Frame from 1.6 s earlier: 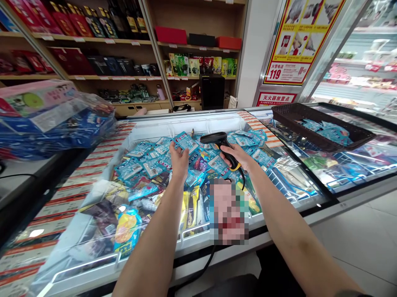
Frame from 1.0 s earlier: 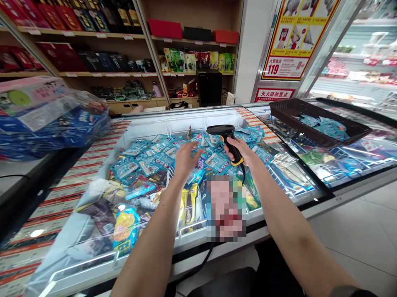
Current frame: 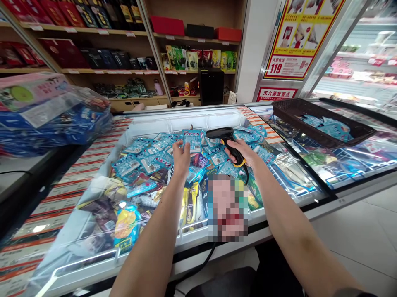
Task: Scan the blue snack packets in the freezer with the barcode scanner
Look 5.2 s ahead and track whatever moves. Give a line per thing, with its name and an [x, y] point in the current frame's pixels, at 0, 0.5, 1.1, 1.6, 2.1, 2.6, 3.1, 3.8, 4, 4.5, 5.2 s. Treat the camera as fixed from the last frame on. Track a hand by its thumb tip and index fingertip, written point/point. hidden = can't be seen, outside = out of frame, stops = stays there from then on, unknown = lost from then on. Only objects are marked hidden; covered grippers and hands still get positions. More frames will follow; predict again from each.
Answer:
black and yellow barcode scanner: [228, 142] [226, 142] [224, 146] [224, 145] [225, 144] [229, 136] [233, 140] [237, 137] [235, 139] [235, 139] [230, 144]
blue snack packet: [193, 141] [189, 138] [189, 138] [190, 139] [184, 138] [172, 142] hidden hidden hidden hidden hidden
left hand: [190, 141]/[185, 142] [188, 141]/[184, 140] [187, 141]/[184, 141] [188, 141]/[185, 138] [182, 141]/[179, 138] [182, 147]/[180, 137] [187, 150]/[191, 147] [207, 139]/[206, 141] [214, 138]/[210, 142] [193, 140]/[189, 142] [197, 143]/[195, 146]
right hand: [228, 142]/[228, 147] [228, 143]/[226, 148] [226, 146]/[223, 153] [226, 146]/[223, 151] [227, 145]/[225, 150] [230, 135]/[225, 141] [234, 139]/[231, 146] [238, 135]/[234, 143] [236, 137]/[234, 146] [235, 139]/[233, 147] [232, 145]/[230, 149]

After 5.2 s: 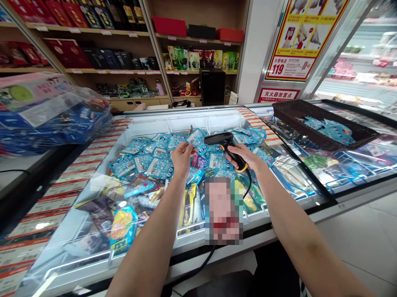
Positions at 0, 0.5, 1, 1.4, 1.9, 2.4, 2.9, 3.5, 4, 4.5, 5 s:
black and yellow barcode scanner: [228, 146] [225, 147] [226, 147] [225, 145] [225, 145] [223, 146] [223, 147] [237, 138] [236, 138] stops
blue snack packet: [197, 140] [198, 141] [198, 139] [198, 140] [197, 138] [192, 137] [191, 138] [166, 145] [166, 145] hidden hidden
blue snack packet: hidden hidden hidden hidden hidden hidden hidden [216, 163] [216, 163] [215, 162] [193, 146]
left hand: [194, 145]/[192, 147] [196, 145]/[193, 142] [196, 146]/[194, 142] [197, 145]/[194, 141] [193, 143]/[189, 139] [187, 144]/[184, 139] [187, 144]/[185, 140] [165, 145]/[154, 138] [184, 152]/[187, 147] [221, 169]/[219, 153] [190, 144]/[183, 140]
right hand: [229, 148]/[227, 152] [225, 151]/[226, 156] [226, 150]/[227, 155] [226, 149]/[227, 155] [225, 150]/[226, 153] [222, 154]/[224, 155] [222, 154]/[222, 154] [236, 136]/[235, 142] [235, 136]/[235, 146] [234, 137]/[236, 145] [232, 138]/[233, 145]

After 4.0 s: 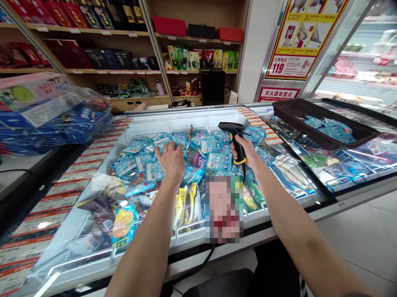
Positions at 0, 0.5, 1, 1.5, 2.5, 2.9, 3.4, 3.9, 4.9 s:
black and yellow barcode scanner: [236, 137] [235, 138] [233, 137] [223, 147] [230, 141] [230, 141] [230, 141] [230, 141] [224, 145]
blue snack packet: [216, 162] [215, 161] [193, 145] [186, 143] [160, 152] [148, 157] [146, 162] stops
blue snack packet: hidden hidden hidden hidden [208, 147] [208, 147] [208, 147] [207, 148] [186, 142]
left hand: [184, 151]/[187, 146] [222, 168]/[220, 152] [191, 144]/[183, 140] [187, 144]/[177, 142] unknown
right hand: [235, 135]/[236, 145] [234, 136]/[236, 144] [232, 137]/[233, 145] [223, 151]/[225, 155] [228, 142]/[229, 148] [228, 142]/[229, 148] [228, 142]/[229, 148] [227, 142]/[229, 148] [224, 150]/[226, 154]

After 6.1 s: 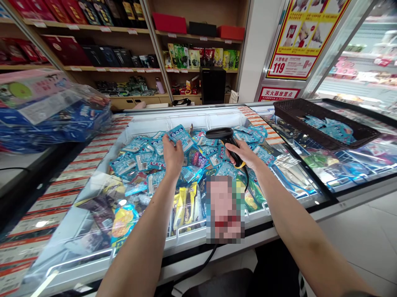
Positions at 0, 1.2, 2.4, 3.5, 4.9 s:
blue snack packet: hidden [210, 140] [209, 141] [196, 139] [179, 136]
right hand: [226, 144]/[229, 151] [231, 138]/[232, 146] [230, 139]/[231, 144] [224, 147]/[225, 150] [228, 140]/[230, 146]

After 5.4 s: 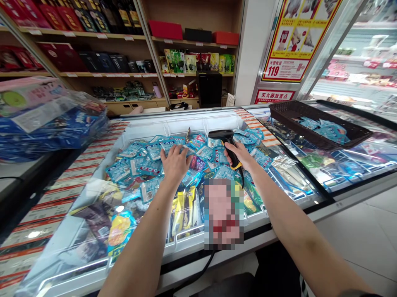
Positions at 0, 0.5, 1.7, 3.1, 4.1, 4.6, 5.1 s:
black and yellow barcode scanner: [228, 143] [228, 143] [227, 144] [221, 148] [225, 143] [227, 142] [228, 141]
blue snack packet: [173, 149] [168, 149] [163, 149] [163, 149] hidden hidden hidden
blue snack packet: [205, 153] [205, 153] [194, 147] [192, 145] [187, 143] [163, 150] [163, 151]
left hand: [191, 155]/[190, 149] [184, 156]/[189, 150] [197, 153]/[187, 139] [193, 151]/[185, 141] [186, 146]/[179, 136] [154, 145]/[155, 143] [197, 157]/[199, 153]
right hand: [225, 144]/[227, 152] [226, 143]/[227, 150] [225, 144]/[226, 149] [220, 153]/[222, 157] [223, 147]/[225, 152] [225, 144]/[227, 149] [227, 144]/[227, 147]

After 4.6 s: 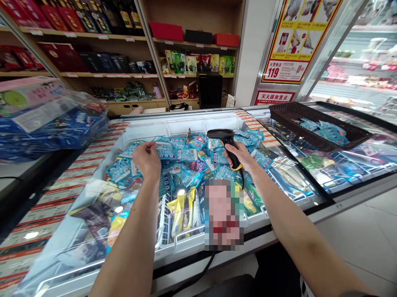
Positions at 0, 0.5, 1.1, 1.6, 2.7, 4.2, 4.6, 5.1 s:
black and yellow barcode scanner: [228, 143] [229, 142] [234, 140] [235, 141] [287, 122] [231, 151] [230, 152] [226, 150]
left hand: [154, 146]/[156, 143] [197, 158]/[199, 154] [185, 156]/[192, 151] [193, 155]/[194, 152] [194, 156]/[195, 149] [200, 156]/[194, 148] [197, 154]/[194, 147] [197, 155]/[193, 147]
right hand: [226, 145]/[227, 150] [227, 144]/[227, 148] [232, 140]/[232, 146] [233, 142]/[233, 148] [285, 122]/[280, 127] [230, 153]/[232, 160] [230, 154]/[229, 160] [227, 154]/[226, 159]

